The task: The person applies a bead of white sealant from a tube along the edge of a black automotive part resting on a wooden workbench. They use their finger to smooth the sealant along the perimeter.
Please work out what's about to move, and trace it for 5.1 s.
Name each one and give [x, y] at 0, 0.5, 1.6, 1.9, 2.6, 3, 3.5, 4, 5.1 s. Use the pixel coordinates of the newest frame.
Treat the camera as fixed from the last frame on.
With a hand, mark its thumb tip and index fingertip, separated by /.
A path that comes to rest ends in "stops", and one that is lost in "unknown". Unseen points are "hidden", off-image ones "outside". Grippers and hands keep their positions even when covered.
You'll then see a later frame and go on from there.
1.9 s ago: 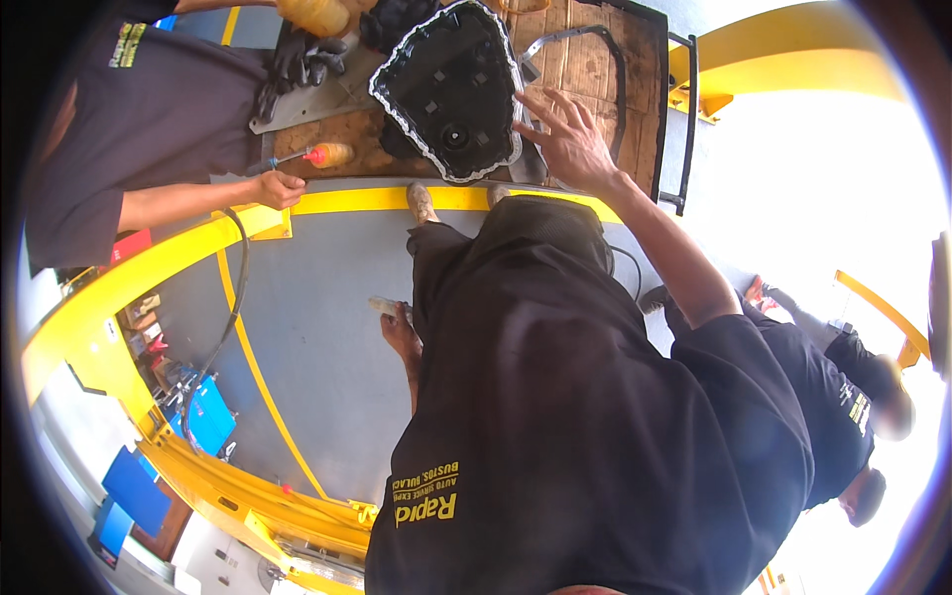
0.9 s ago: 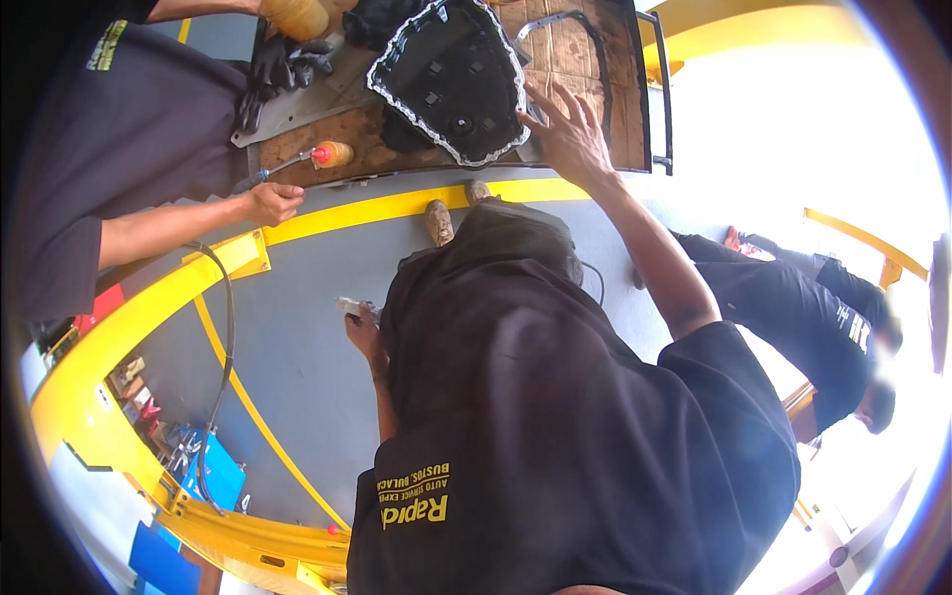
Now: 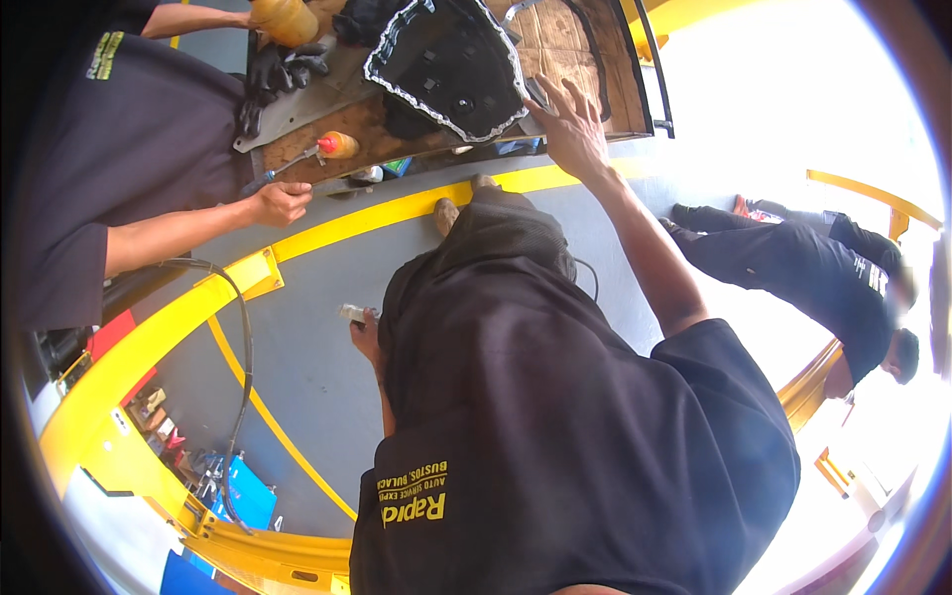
right hand: [560, 131]/[526, 104] [538, 142]/[514, 111] [552, 151]/[518, 118] [547, 149]/[511, 120] [548, 154]/[514, 122] [548, 150]/[511, 122] [549, 146]/[515, 121] [537, 156]/[510, 123] [540, 151]/[506, 120]

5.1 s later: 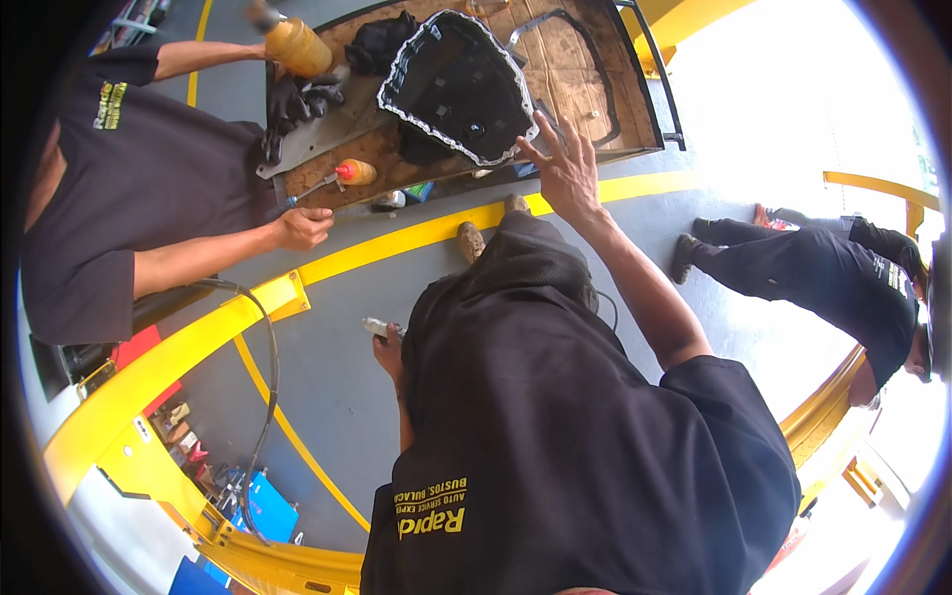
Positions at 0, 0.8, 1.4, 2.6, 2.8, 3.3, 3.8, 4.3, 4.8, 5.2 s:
silver-white sealant tube: [379, 327] [379, 327] [380, 327] [379, 324] [374, 311] [408, 217] [439, 197] [444, 180] [435, 185] [408, 186]
left hand: [389, 323]/[389, 326] [389, 323]/[389, 326] [388, 323]/[390, 327] [383, 318]/[383, 319] [382, 307]/[378, 307] [424, 233]/[411, 212] [440, 215]/[440, 194] [428, 197]/[438, 173] [424, 202]/[426, 181] [411, 209]/[414, 198]
right hand: [552, 172]/[517, 143] [546, 178]/[515, 155] [549, 178]/[519, 148] [543, 194]/[510, 157] [535, 200]/[506, 160] [526, 207]/[499, 170] [504, 197]/[502, 163] [480, 185]/[482, 160] [502, 200]/[499, 169] [522, 197]/[516, 159]

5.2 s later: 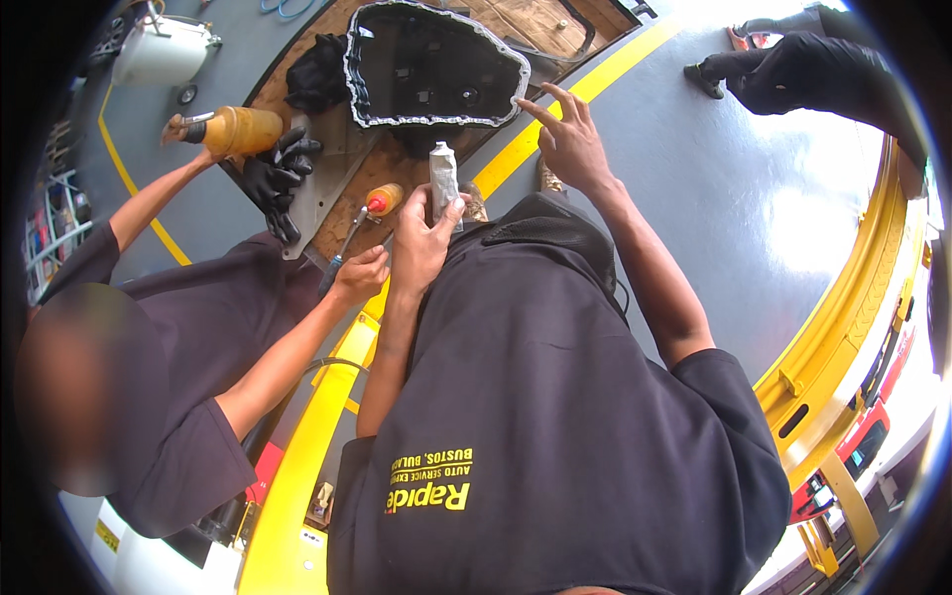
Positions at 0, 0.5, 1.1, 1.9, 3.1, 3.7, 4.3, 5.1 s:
silver-white sealant tube: [443, 181] [439, 201] [426, 209] [424, 199] [422, 198] [411, 195] [415, 182] [409, 176]
left hand: [461, 200]/[455, 188] [454, 225]/[449, 209] [442, 231]/[438, 217] [438, 222]/[437, 210] [439, 220]/[436, 207] [432, 220]/[426, 198] [437, 208]/[437, 190] [425, 200]/[427, 188]
right hand: [548, 133]/[523, 102] [543, 145]/[515, 112] [551, 139]/[518, 106] [539, 151]/[510, 117] [544, 151]/[515, 120] [536, 159]/[503, 129] [524, 155]/[498, 126] [537, 152]/[514, 114]

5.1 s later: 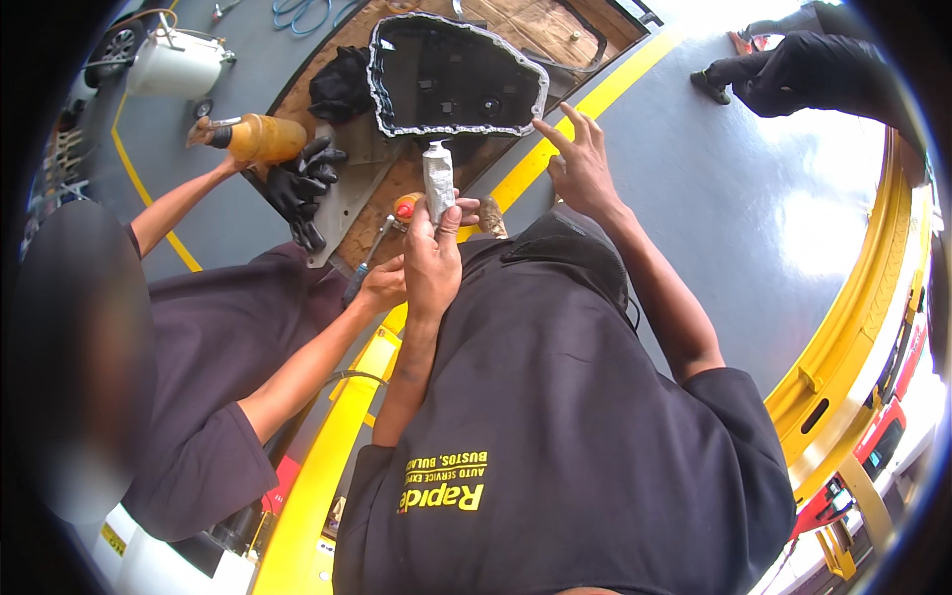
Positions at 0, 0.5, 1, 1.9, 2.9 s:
right hand: [558, 159]/[536, 123] [553, 173]/[521, 134] [555, 172]/[523, 134] [543, 160]/[526, 124] [541, 169]/[523, 129]

